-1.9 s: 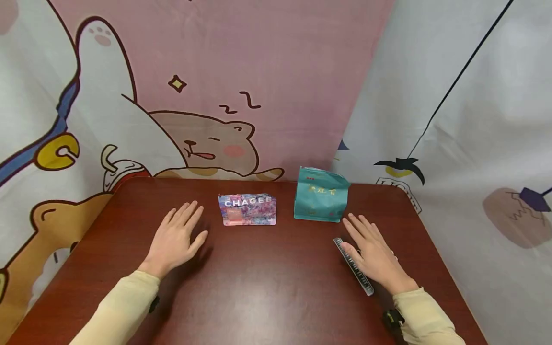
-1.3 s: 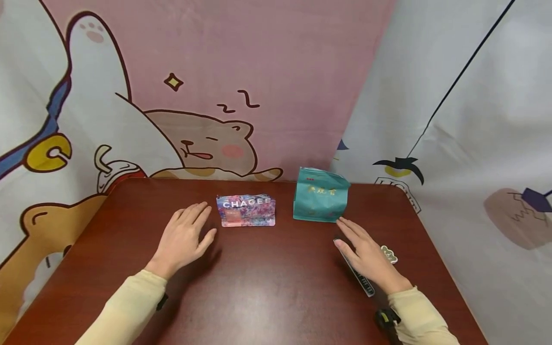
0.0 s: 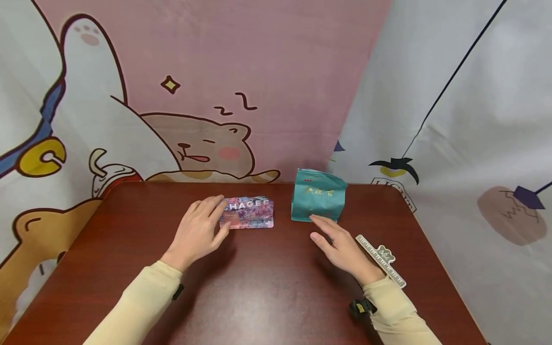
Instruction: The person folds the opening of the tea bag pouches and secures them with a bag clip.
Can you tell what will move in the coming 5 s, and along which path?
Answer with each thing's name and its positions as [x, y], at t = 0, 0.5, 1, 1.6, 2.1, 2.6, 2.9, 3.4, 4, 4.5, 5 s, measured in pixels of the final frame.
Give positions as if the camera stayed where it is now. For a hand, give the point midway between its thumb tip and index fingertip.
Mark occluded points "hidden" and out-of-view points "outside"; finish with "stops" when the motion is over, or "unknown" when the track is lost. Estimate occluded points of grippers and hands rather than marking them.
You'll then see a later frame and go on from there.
left hand: [233, 212] [239, 209] [245, 205] [251, 201] [255, 200] [258, 200] [260, 200] [261, 203] stops
right hand: [317, 227] [310, 224] [304, 220] [297, 216] [293, 211] [288, 211] [284, 211] [280, 209] [277, 206] [276, 205] [273, 205]

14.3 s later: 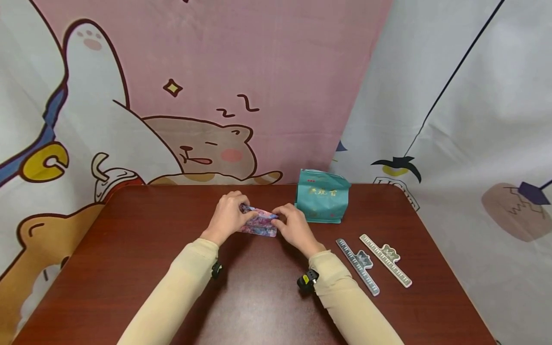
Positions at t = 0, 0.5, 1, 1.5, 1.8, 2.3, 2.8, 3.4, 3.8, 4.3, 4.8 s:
right hand: [277, 218] [284, 219] [298, 221] [308, 226] [314, 231] [323, 234] [332, 238] [344, 239] [352, 242] [361, 250] [365, 256]

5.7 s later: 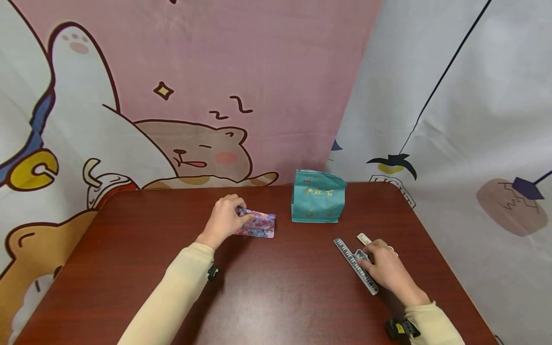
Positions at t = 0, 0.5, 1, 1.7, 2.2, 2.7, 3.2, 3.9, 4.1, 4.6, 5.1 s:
black piano-key bag clip: [356, 266] [356, 265] [357, 264] [357, 261] [353, 252] [347, 249] [338, 246] [330, 242] [328, 241] [323, 238] [318, 236]
right hand: [366, 259] [368, 260] [367, 259] [363, 257] [360, 251] [353, 244] [345, 242] [338, 233] [336, 233] [331, 232] [325, 231]

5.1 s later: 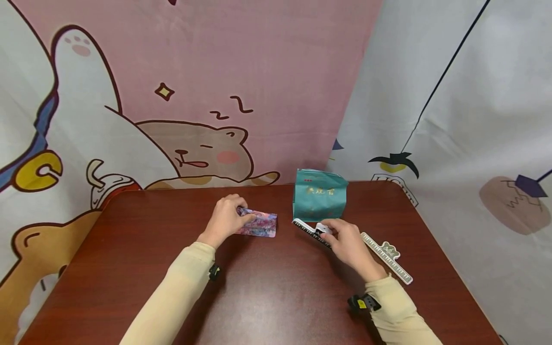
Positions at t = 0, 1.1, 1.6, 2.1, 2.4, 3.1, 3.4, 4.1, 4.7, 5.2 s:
black piano-key bag clip: [317, 235] [305, 230] [301, 227] [298, 225] [297, 224] [296, 222] [294, 221] [291, 221] [289, 220] [286, 220]
right hand: [327, 230] [315, 225] [311, 223] [309, 222] [307, 221] [309, 218] [306, 216] [303, 216] [301, 215] [297, 215]

